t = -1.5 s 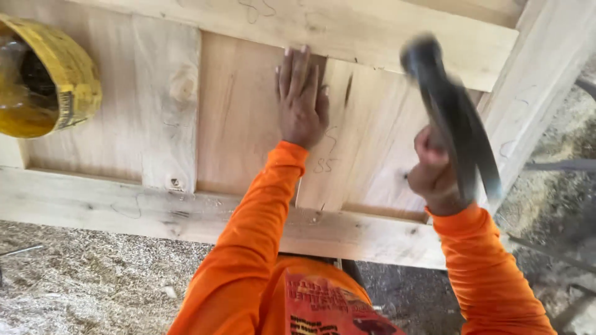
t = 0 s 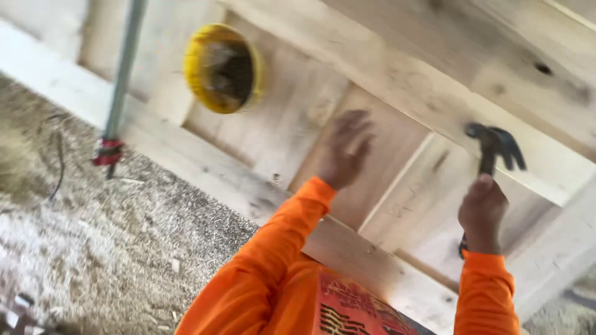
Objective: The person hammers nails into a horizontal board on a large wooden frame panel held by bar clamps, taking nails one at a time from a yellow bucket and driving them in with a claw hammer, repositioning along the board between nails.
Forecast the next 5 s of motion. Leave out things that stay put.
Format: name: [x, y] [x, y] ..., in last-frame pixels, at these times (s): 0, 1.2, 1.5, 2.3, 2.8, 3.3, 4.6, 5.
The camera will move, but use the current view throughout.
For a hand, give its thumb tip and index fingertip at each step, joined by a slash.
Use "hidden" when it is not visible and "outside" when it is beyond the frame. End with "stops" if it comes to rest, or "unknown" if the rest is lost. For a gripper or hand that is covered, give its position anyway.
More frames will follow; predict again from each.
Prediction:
claw hammer: [488, 160] [419, 191] [427, 257] [476, 311] [574, 288] [571, 232] [569, 235] [552, 237]
small metal nail: hidden [183, 96] [279, 138] [514, 199] [519, 197] [527, 193] hidden hidden
left hand: [367, 137]/[367, 123] [173, 100]/[179, 100] [268, 135]/[271, 140] [512, 200]/[516, 198] [520, 194]/[522, 195] [524, 192]/[525, 194] [506, 169]/[510, 166] [508, 170]/[514, 167]
right hand: [482, 177]/[471, 186] [417, 202]/[402, 223] [427, 269]/[406, 280] [478, 326]/[445, 323] [579, 309]/[532, 302] [569, 252]/[560, 267] [564, 256]/[558, 270] [544, 255]/[540, 265]

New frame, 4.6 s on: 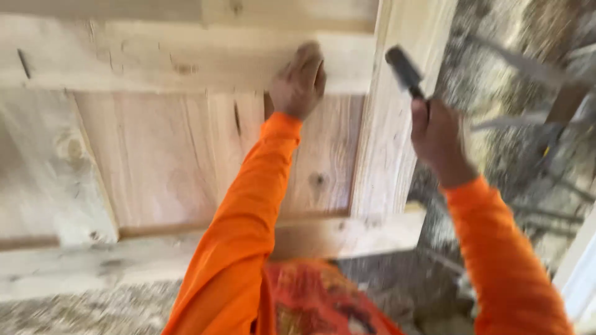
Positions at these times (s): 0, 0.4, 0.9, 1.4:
claw hammer: [410, 82] [402, 92] [439, 98] [436, 135]
left hand: [320, 64]/[319, 59] [319, 65]/[320, 60] [313, 71]/[313, 65] [252, 92]/[247, 89]
right hand: [416, 104]/[424, 118] [405, 114]/[411, 123] [431, 119]/[417, 131] [418, 146]/[421, 143]

